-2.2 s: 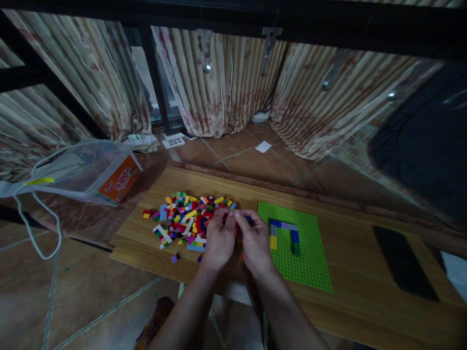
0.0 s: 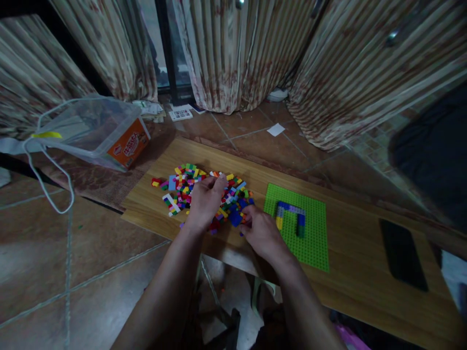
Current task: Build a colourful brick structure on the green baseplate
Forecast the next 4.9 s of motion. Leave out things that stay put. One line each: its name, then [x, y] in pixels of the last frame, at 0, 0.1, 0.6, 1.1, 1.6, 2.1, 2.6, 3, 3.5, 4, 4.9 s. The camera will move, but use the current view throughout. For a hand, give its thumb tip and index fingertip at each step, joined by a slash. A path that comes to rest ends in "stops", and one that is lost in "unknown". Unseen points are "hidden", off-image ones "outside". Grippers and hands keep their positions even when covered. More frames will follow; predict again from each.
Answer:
orange and green brick piece: hidden hidden [231, 185] [250, 192] [255, 193] [258, 193] [249, 191] [253, 204] [240, 202] hidden hidden
left hand: [226, 175]/[228, 188] [227, 175]/[230, 187] [236, 190]/[240, 182] [254, 196]/[253, 185] [262, 196]/[259, 195] [254, 191]/[253, 186] [255, 197]/[254, 192] [219, 190]/[223, 185] [220, 190]/[219, 183] [176, 170]/[173, 162] [183, 175]/[182, 167]
right hand: [243, 225]/[239, 214] [240, 222]/[236, 209] [235, 216]/[235, 222] [252, 197]/[252, 188] [255, 197]/[254, 194] [268, 192]/[263, 189] [257, 190]/[251, 196] [248, 207]/[245, 194] [239, 206]/[237, 191] [246, 199]/[243, 193] [249, 197]/[247, 193]

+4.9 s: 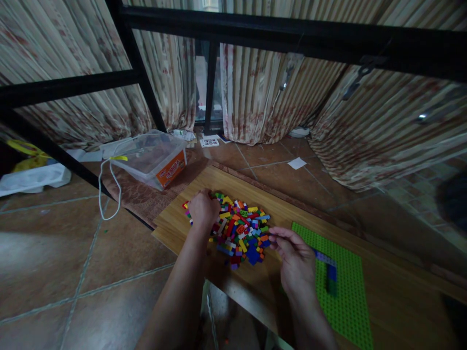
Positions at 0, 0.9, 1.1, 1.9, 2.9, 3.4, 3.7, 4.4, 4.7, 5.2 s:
lime green brick: hidden [277, 229] [280, 224] [274, 234] [260, 232] hidden hidden hidden hidden hidden
yellow and green brick stack: hidden hidden hidden hidden hidden [217, 199] [215, 198] [236, 197] [260, 214] [274, 223]
left hand: [212, 201]/[212, 193] [280, 227]/[276, 222] [280, 224]/[278, 226] [267, 209]/[263, 222] [241, 213]/[244, 211] [189, 193]/[187, 188] [181, 205]/[180, 202] [225, 202]/[226, 205] [262, 220]/[262, 228] [280, 224]/[275, 234]
right hand: [277, 236]/[275, 231] [281, 230]/[279, 226] [279, 230]/[276, 222] [278, 233]/[275, 229] [262, 238]/[260, 221] [267, 226]/[262, 223] [219, 195]/[221, 190] [240, 197]/[241, 201] [265, 223]/[263, 227] [284, 223]/[275, 231]

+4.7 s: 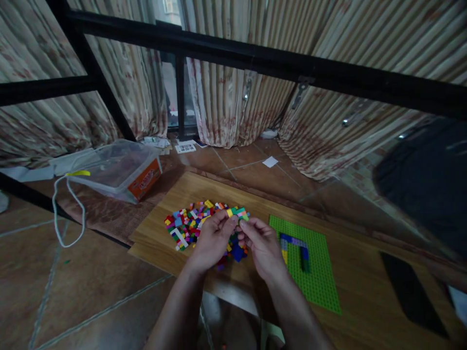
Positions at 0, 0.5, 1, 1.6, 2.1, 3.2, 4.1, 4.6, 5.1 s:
yellow and green brick stack: [237, 214] [251, 220] [256, 227] [253, 217] [254, 218] [254, 225] [258, 228] [257, 228] [253, 232]
left hand: [240, 218]/[241, 226] [256, 220]/[253, 230] [260, 221]/[251, 231] [251, 219]/[253, 230] [256, 223]/[257, 233] [250, 217]/[254, 231] [261, 227]/[258, 245] [257, 225]/[258, 243] [253, 221]/[246, 235]
right hand: [242, 221]/[241, 225] [259, 218]/[253, 227] [265, 220]/[260, 230] [259, 217]/[251, 226] [263, 219]/[255, 232] stops

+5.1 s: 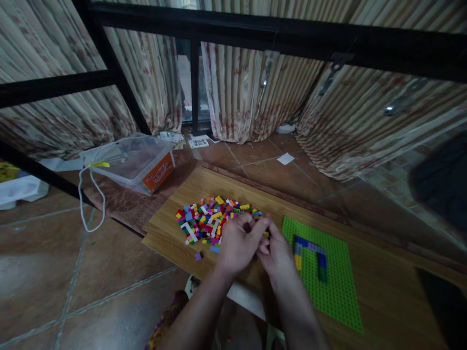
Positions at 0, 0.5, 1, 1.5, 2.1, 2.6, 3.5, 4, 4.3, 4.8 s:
yellow and green brick stack: [265, 232] [238, 204] hidden hidden hidden hidden hidden hidden hidden hidden
long white brick: hidden hidden hidden hidden hidden [245, 224] [261, 235] [269, 240] [257, 224] [251, 219]
left hand: [266, 221]/[258, 235] [193, 190]/[194, 208] [180, 188]/[182, 207] [172, 187]/[176, 205] [187, 189]/[187, 203] [244, 205]/[244, 221] [269, 220]/[271, 236] [246, 205]/[244, 221] [225, 207]/[220, 219] [220, 207]/[219, 214]
right hand: [267, 215]/[260, 223] [233, 201]/[228, 203] [228, 207]/[224, 206] [216, 230]/[209, 226] [210, 225]/[204, 224] [251, 211]/[252, 209] [279, 228]/[266, 238] [272, 223]/[263, 235] [255, 229]/[251, 229] [253, 225]/[251, 224]

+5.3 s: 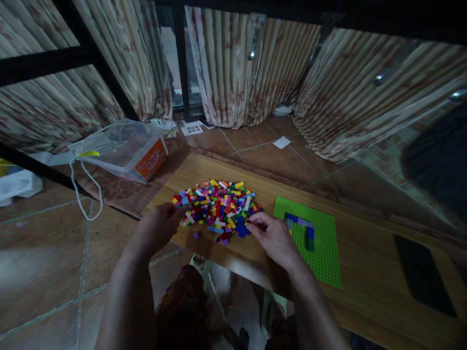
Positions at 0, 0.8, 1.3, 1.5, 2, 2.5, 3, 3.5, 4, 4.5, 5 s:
blue brick: hidden hidden hidden hidden hidden hidden hidden [276, 214] [304, 225] [303, 236] [295, 238]
left hand: [188, 210]/[181, 222] [227, 229]/[225, 235] [230, 240]/[230, 244] [228, 240]/[228, 245] [165, 200]/[161, 192] [177, 192]/[181, 186] [226, 188]/[223, 179] [277, 221]/[285, 212] [291, 231]/[298, 220] [285, 231]/[289, 224] [285, 246]/[289, 237]
right hand: [248, 224]/[247, 223] [244, 237]/[243, 225] [247, 233]/[249, 226] [248, 235]/[250, 229] [247, 232]/[247, 226] [256, 215]/[255, 208] [262, 203]/[262, 201] [286, 210]/[272, 210] [300, 226]/[292, 225] [303, 242]/[302, 234] [296, 242]/[294, 240]

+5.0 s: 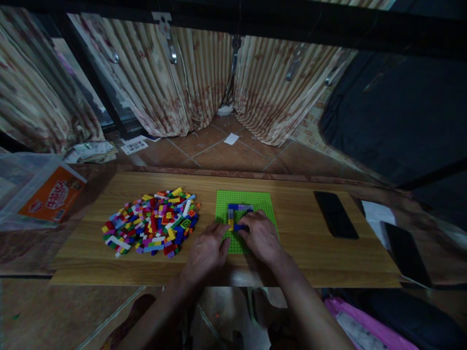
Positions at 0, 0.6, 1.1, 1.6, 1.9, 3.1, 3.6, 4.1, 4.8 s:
small orange brick: hidden hidden hidden hidden [194, 222] [194, 222] [205, 213] [218, 202] [270, 218]
left hand: [227, 239]/[232, 229] [231, 246]/[235, 230] [231, 243]/[234, 231] [236, 241]/[234, 226] [244, 251]/[240, 231] unknown
right hand: [240, 231]/[237, 230] [241, 230]/[236, 228] [240, 229]/[235, 227] [258, 221]/[258, 221] [246, 224]/[254, 227] [198, 218]/[202, 218] [191, 215]/[193, 217] [213, 205]/[219, 203] [274, 221]/[265, 220]

